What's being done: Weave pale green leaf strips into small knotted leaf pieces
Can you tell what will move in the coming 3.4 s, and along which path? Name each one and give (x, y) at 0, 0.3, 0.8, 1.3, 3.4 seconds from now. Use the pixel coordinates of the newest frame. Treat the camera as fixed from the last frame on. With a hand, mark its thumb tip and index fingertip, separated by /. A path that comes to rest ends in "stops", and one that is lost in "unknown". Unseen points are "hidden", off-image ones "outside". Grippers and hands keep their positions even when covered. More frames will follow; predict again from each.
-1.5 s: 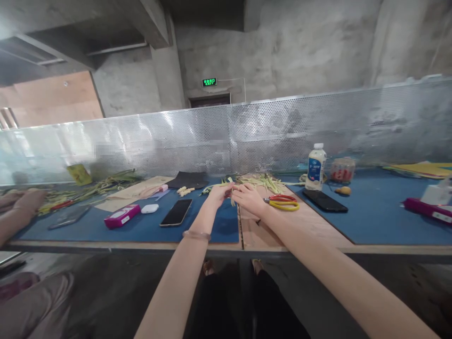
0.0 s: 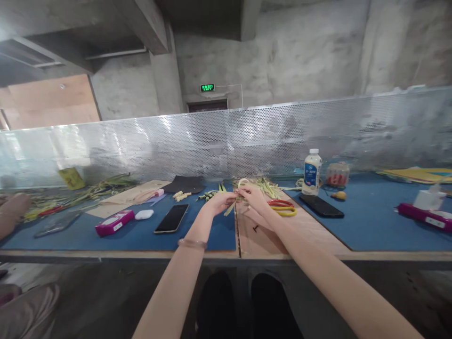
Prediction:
white earbud charging case: (144, 214) (144, 214) (144, 214) (144, 214) (161, 199)
left hand: (240, 196)/(240, 195) (239, 196)/(239, 196) (238, 191)/(237, 193) (238, 193)/(239, 195) (170, 202)/(158, 193)
right hand: (237, 189)/(237, 193) (237, 188)/(238, 192) (238, 187)/(239, 191) (236, 191)/(235, 194) (245, 190)/(249, 187)

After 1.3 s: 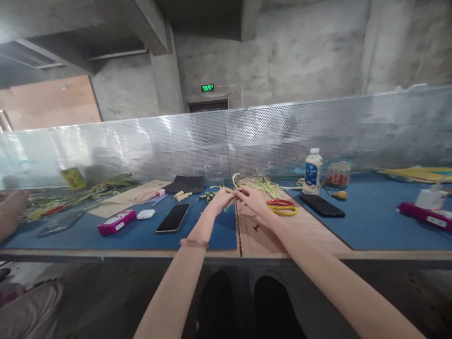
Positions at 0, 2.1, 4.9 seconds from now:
pale green woven leaf strip piece: (235, 190) (243, 197) (233, 196)
white earbud charging case: (145, 214) (162, 199) (163, 194)
left hand: (239, 193)/(239, 195) (171, 201)/(159, 193) (170, 197)/(156, 187)
right hand: (236, 191)/(235, 194) (245, 190)/(250, 186) (118, 335)/(101, 338)

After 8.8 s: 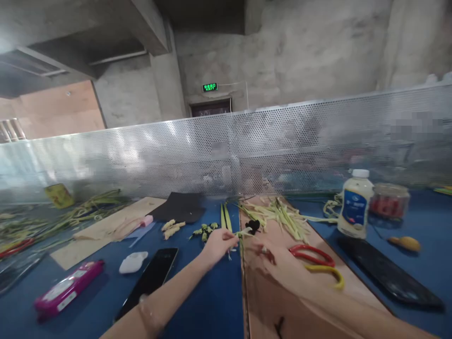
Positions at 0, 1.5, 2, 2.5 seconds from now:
pale green woven leaf strip piece: (240, 236) (245, 255) stops
white earbud charging case: (133, 262) hidden (138, 251) (181, 229)
left hand: (238, 237)/(236, 241) (173, 232)/(169, 229) (141, 259)/(131, 252) (180, 251)/(174, 220)

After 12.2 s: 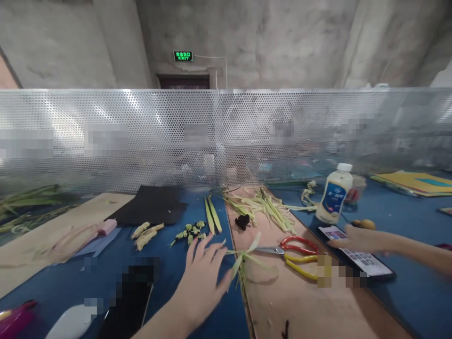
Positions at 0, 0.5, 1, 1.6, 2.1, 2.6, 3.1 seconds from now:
pale green woven leaf strip piece: (244, 256) (244, 256) (234, 252) (227, 256) (226, 254) (228, 266) (230, 274)
left hand: (229, 265)/(230, 249) (229, 277)/(232, 283) (230, 271)/(232, 281) (227, 258)/(231, 265) (227, 261)/(227, 267) (231, 296)/(241, 276) (226, 302)/(244, 291)

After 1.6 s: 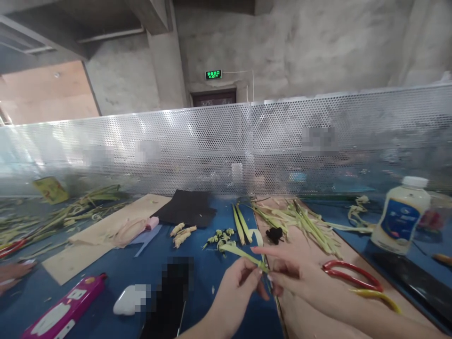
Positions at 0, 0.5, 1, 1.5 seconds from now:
pale green woven leaf strip piece: (263, 266) (260, 265) (263, 279) (266, 288)
left hand: (264, 269)/(267, 277) (263, 273)/(263, 279) (268, 311)/(278, 292) (262, 316)/(282, 310)
right hand: (268, 276)/(253, 253) (264, 269)/(252, 251) (273, 290)/(256, 278) (275, 291)/(257, 275)

